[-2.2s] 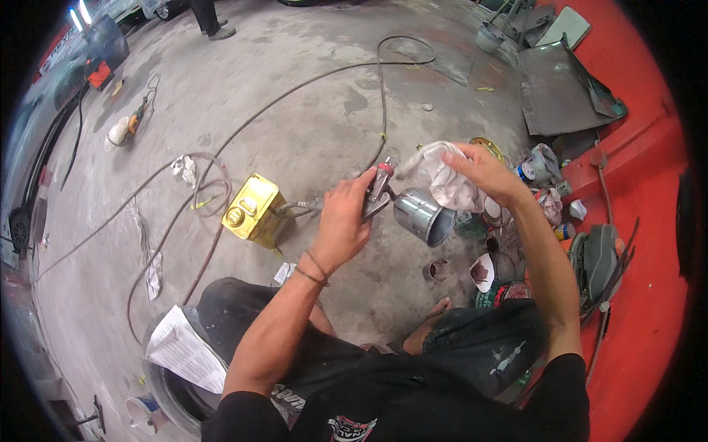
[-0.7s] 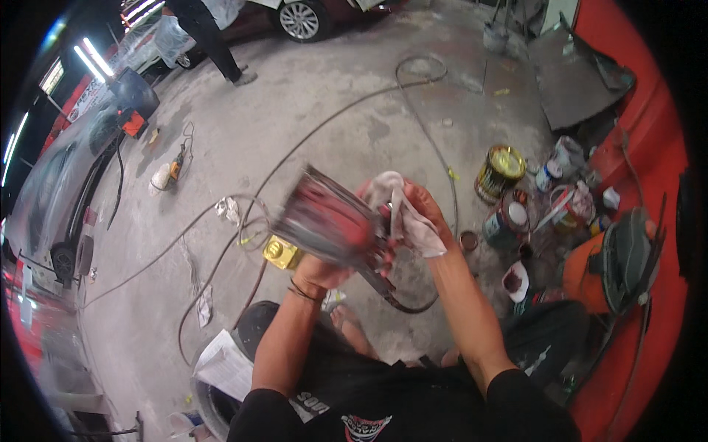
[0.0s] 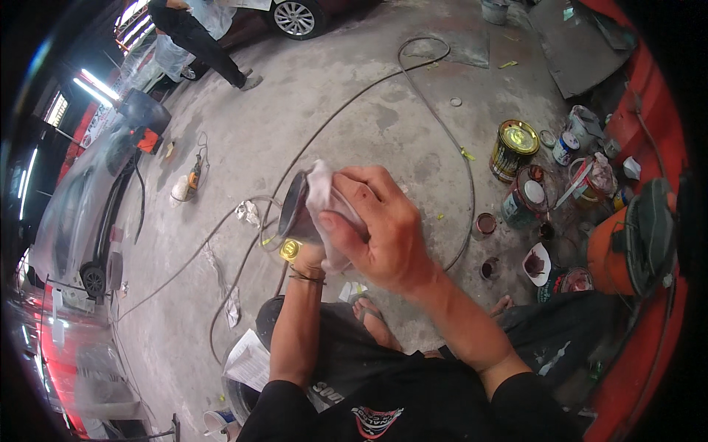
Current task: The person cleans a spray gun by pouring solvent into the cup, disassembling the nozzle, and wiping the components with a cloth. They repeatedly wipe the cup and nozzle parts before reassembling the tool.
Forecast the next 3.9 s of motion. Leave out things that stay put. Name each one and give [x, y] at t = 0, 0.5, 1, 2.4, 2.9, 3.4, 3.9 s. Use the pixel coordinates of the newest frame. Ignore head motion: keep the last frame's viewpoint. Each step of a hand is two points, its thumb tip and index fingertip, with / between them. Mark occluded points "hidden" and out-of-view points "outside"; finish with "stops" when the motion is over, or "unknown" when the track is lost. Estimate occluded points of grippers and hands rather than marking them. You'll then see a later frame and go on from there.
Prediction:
metal spray gun: [299, 210] [329, 193] [363, 210] [353, 218] [365, 211] [384, 230] [423, 266]
stained white cloth: [330, 210] [339, 199] [373, 201] [367, 197] [380, 193] [411, 210] [532, 191]
left hand: [347, 212]/[342, 174] [361, 220]/[368, 212] [375, 235]/[381, 223] [377, 235]/[383, 225] [375, 238]/[380, 230] [384, 259]/[379, 240] [423, 277]/[404, 279]
right hand: [324, 212]/[336, 174] [342, 166]/[351, 161] [374, 169]/[372, 175] [359, 154]/[365, 158] [379, 180]/[387, 175] [409, 194]/[405, 210] [528, 188]/[538, 183]

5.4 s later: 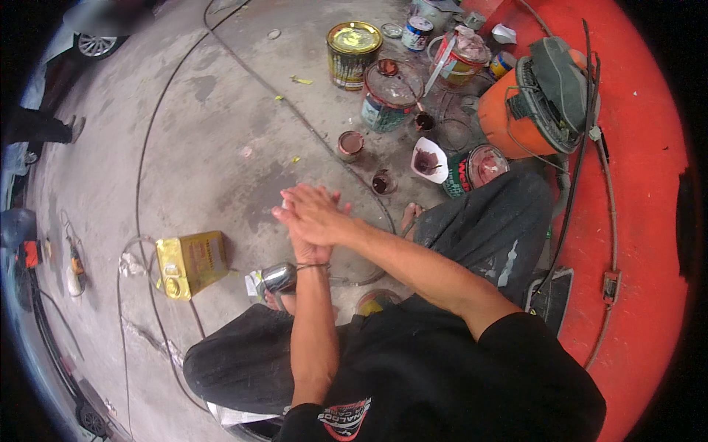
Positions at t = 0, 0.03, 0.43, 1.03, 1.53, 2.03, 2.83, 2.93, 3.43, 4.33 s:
stained white cloth: [288, 204] [281, 213] [317, 214] [339, 219] [318, 220] [301, 206] [309, 198] [315, 152] [468, 61] [447, 34]
round spray cup lid: hidden hidden hidden hidden hidden hidden [331, 218] [336, 217] [346, 195] [441, 75]
small tin of reddish paint: [351, 145] [351, 145] [343, 148] [402, 39] hidden hidden hidden hidden [420, 61] [420, 61]
left hand: [281, 208]/[299, 193] [280, 210]/[295, 197] [322, 212]/[323, 196] [346, 221]/[348, 208] [322, 217]/[319, 207] [295, 197]/[298, 184] [301, 192]/[324, 179] [312, 196]/[328, 189] [339, 179]/[336, 176] [290, 66]/[352, 40]
right hand: [280, 212]/[283, 188] [279, 210]/[280, 188] [349, 154]/[334, 143] [414, 48]/[404, 25] [416, 64]/[413, 57] [419, 50]/[419, 37] [314, 199]/[302, 174] [318, 154]/[317, 135] [486, 32]/[466, 28] [456, 25]/[445, 20]

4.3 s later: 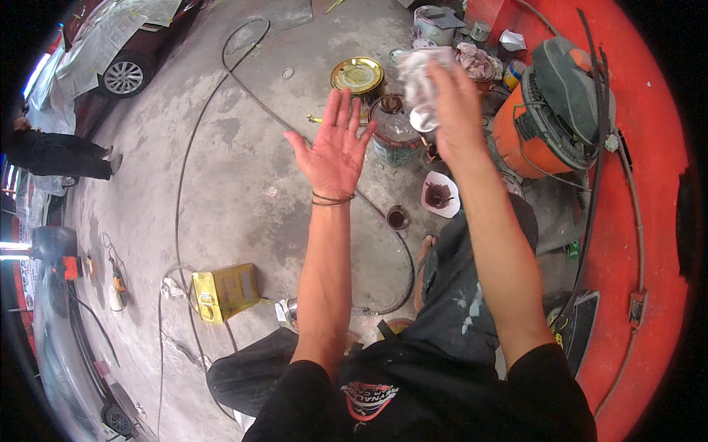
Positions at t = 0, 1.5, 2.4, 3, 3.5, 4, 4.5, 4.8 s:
metal spray gun: [291, 311] [291, 311] [317, 316] [312, 297] [250, 290] [208, 294] [213, 258] [225, 248]
stained white cloth: [420, 75] [375, 201] [320, 338] [320, 324] [271, 311] [225, 332] [220, 301] [226, 291]
round spray cup lid: [423, 119] [457, 130] [471, 127] [389, 127] [395, 123] stops
clear cup with dark paint residue: [397, 218] [397, 218] [397, 218] [397, 218] [397, 218] [392, 211] [387, 203] [449, 138]
left hand: [284, 132]/[338, 94] [348, 174]/[365, 165] [297, 312]/[304, 321] [300, 302]/[298, 307] [243, 295]/[240, 297] [199, 296]/[195, 296] [201, 260]/[198, 261] [208, 252]/[206, 255]
right hand: [426, 64]/[418, 59] [377, 157]/[381, 167] [471, 133]/[474, 127] [399, 140]/[395, 129] [297, 314]/[287, 271] [392, 225]/[377, 201] [407, 210]/[392, 180] [465, 147]/[454, 116]

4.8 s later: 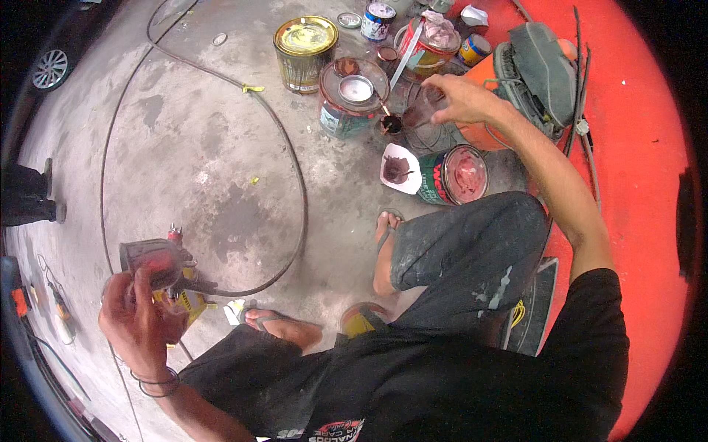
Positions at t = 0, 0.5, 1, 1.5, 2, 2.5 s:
metal spray gun: [159, 263] [166, 243] [171, 256] [172, 263] [180, 254] [180, 264]
stained white cloth: [174, 322] [170, 309] [183, 318] [195, 306] [198, 301] [200, 309]
left hand: [140, 274]/[138, 278] [142, 267]/[144, 276] [157, 288]/[157, 289] [174, 265]/[171, 270] [179, 262]/[173, 267] [180, 268]/[172, 268]
right hand: [437, 119]/[424, 85] [438, 109]/[432, 83] [429, 106]/[424, 84] [434, 96]/[429, 86] [427, 99]/[430, 83] [434, 85]/[439, 74]

